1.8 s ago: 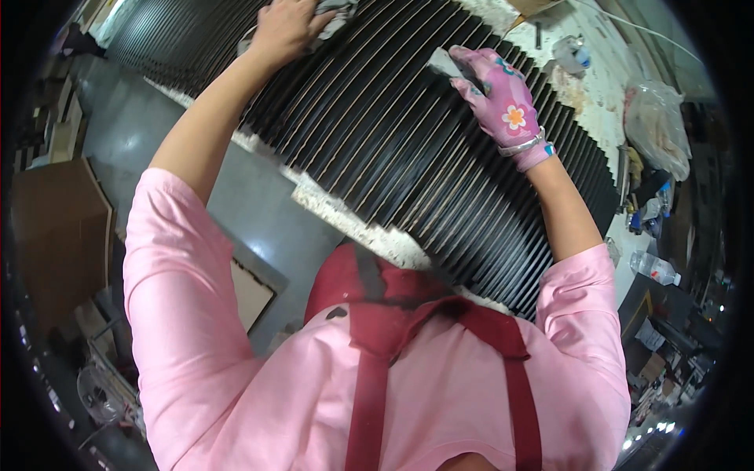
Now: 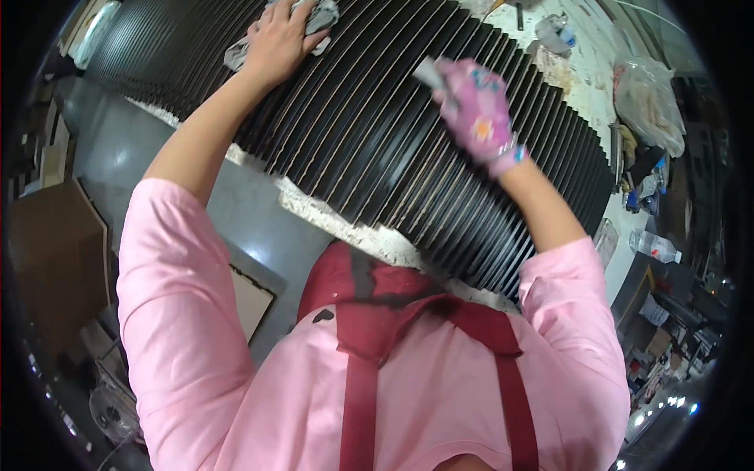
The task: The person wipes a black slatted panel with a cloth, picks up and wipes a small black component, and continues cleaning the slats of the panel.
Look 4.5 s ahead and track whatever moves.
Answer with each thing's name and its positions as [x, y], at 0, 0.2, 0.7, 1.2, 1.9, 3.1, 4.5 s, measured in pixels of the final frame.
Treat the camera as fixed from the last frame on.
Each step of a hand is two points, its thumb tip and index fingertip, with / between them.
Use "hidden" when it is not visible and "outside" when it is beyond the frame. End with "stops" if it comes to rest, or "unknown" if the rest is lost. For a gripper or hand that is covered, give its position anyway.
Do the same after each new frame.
grey sanding sponge: [429, 73] [343, 245] [410, 173] [417, 194] [509, 34] [520, 135] [355, 244]
crumpled white-grey cloth: [287, 28] [283, 35] [328, 31] [331, 32] [337, 25] [349, 27] [346, 52]
left hand: [316, 29]/outside [320, 33]/outside [349, 49]/[343, 15] [349, 51]/[344, 18] [351, 47]/[346, 14] [350, 49]/[355, 9] [492, 30]/[490, 15]
right hand: [439, 83]/[437, 59] [368, 232]/[359, 223] [435, 152]/[426, 131] [438, 171]/[425, 157] [503, 46]/[503, 32] [528, 155]/[529, 122] [364, 251]/[379, 229]

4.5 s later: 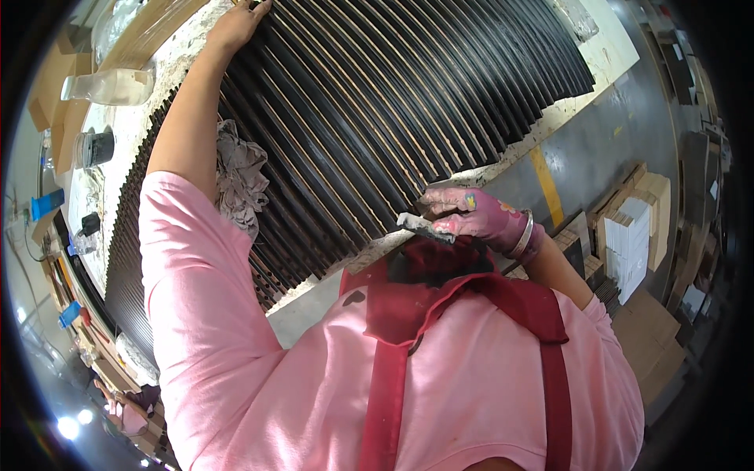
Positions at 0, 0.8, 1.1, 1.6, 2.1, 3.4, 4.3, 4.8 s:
grey sanding sponge: [424, 228] [416, 233] [425, 225] [488, 186] outside [419, 172] [371, 76] [297, 12]
crumpled white-grey cloth: [239, 177] [239, 177] [239, 177] [239, 177] [239, 177] [226, 156] [216, 157] [215, 153]
left hand: [262, 5]/[246, 2] [258, 6]/[240, 5] [274, 0]/[248, 2] [279, 4]/[256, 11] [228, 60]/[200, 49] [244, 150]/[213, 137] [248, 160]/[218, 147] [246, 158]/[214, 144]
right hand: [434, 226]/[423, 196] [427, 228]/[410, 204] [438, 219]/[415, 199] [511, 190]/[467, 160] outside [416, 136]/[396, 130] [351, 48]/[337, 57] outside/[285, 4]

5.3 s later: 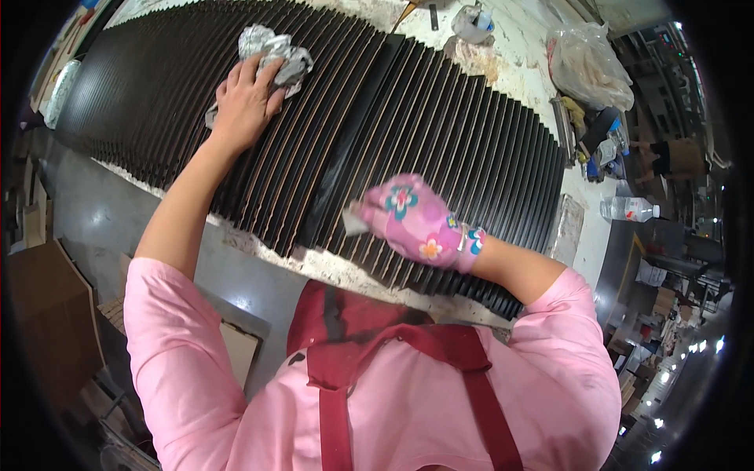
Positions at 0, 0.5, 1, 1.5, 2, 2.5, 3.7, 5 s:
grey sanding sponge: [355, 220] [351, 258] [410, 139] [431, 97] [450, 52] [367, 210] [422, 204] [474, 82]
crumpled white-grey cloth: [266, 66] [257, 75] [300, 79] [308, 72] [309, 72] [293, 106] [350, 83] [359, 82]
left hand: [278, 89]/[280, 58] [283, 79]/[285, 50] [306, 104]/[297, 70] [305, 104]/[296, 69] [314, 99]/[309, 62] [313, 97]/[306, 61] [329, 111]/[328, 76] [331, 107]/[331, 73]
right hand: [384, 222]/[360, 207] [381, 256]/[361, 241] [427, 120]/[415, 115] [444, 98]/[430, 87] [452, 58]/[448, 46] [388, 236]/[372, 212] [441, 183]/[431, 176] [481, 95]/[474, 80]

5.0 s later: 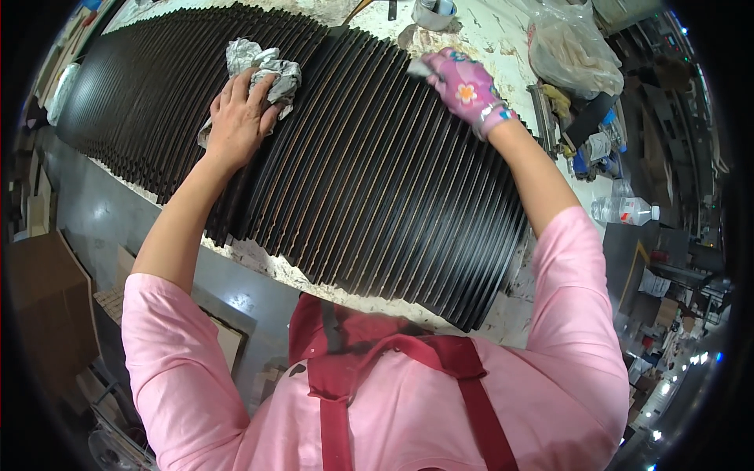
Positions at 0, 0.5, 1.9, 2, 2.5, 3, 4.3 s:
grey sanding sponge: [419, 68] [423, 59] [324, 298] [378, 234] [414, 100] [376, 207] [407, 239]
crumpled white-grey cloth: [257, 80] [257, 80] [261, 88] [258, 83] [296, 108] stops
left hand: [270, 107]/[267, 75] [272, 106]/[270, 73] [276, 98]/[276, 68] [276, 96]/[277, 67] [312, 140]/[315, 107] [306, 141]/[310, 106] [299, 140]/[307, 105]
right hand: [428, 82]/[420, 67] [433, 69]/[431, 52] [345, 309]/[335, 286] [383, 262]/[386, 224] [428, 116]/[421, 99] [402, 189]/[392, 181] [434, 220]/[417, 212]

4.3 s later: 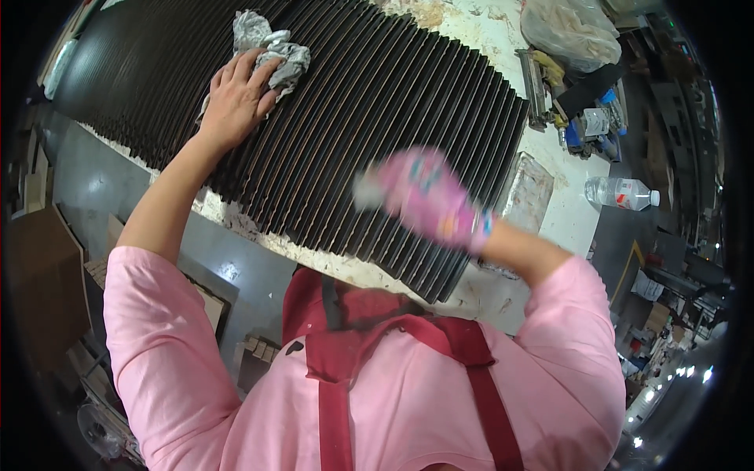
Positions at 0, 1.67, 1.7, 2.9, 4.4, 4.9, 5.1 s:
grey sanding sponge: [368, 191] [446, 115] [456, 78] [499, 48] [542, 156] [486, 165] [517, 87]
crumpled white-grey cloth: [265, 59] [304, 57] [303, 57] [308, 54] [332, 55] [323, 62] [327, 57]
left hand: [269, 89]/[278, 54] [313, 83]/[313, 51] [314, 83]/[313, 50] [315, 79]/[314, 47] [336, 70]/[346, 43] [324, 85]/[334, 54] [326, 84]/[335, 52]
right hand: [399, 173]/[381, 162] [450, 144]/[444, 128] [461, 109]/[457, 94] [496, 58]/[499, 44] [543, 167]/[551, 144] [500, 159]/[495, 133] [519, 98]/[512, 80]

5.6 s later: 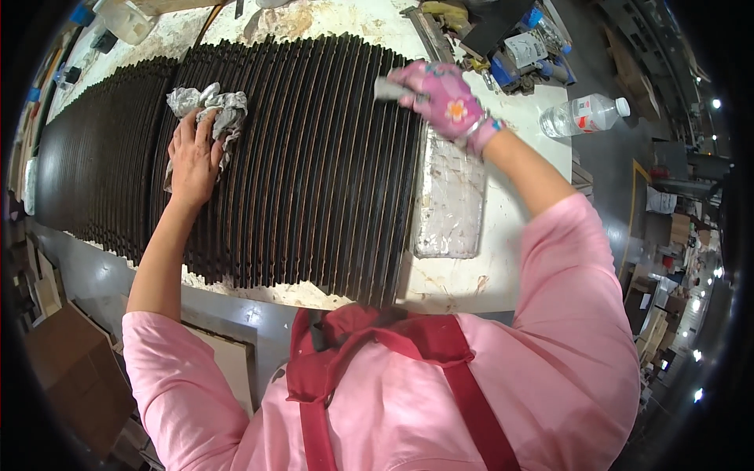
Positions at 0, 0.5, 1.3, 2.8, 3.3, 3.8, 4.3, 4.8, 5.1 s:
grey sanding sponge: [390, 89] [360, 213] [437, 266] [404, 310] [407, 313] [324, 246] [370, 207] [368, 190] [406, 57]
crumpled white-grey cloth: [207, 118] [204, 120] [217, 95] [224, 78] [228, 73] [192, 56] [153, 90] stops
left hand: [215, 141]/[210, 111] [215, 138]/[210, 109] [214, 102]/[218, 74] [229, 89]/[231, 64] [230, 83]/[232, 58] [167, 58]/[171, 36] [134, 111]/[129, 90] [133, 115]/[127, 94] [133, 117]/[128, 95]
right hand: [389, 97]/[390, 78] [378, 194]/[373, 187] [432, 275]/[449, 247] [396, 312]/[418, 294] [393, 315]/[414, 299] [341, 267]/[347, 245] [361, 225]/[364, 196] [372, 192]/[385, 163] [403, 71]/[405, 50]

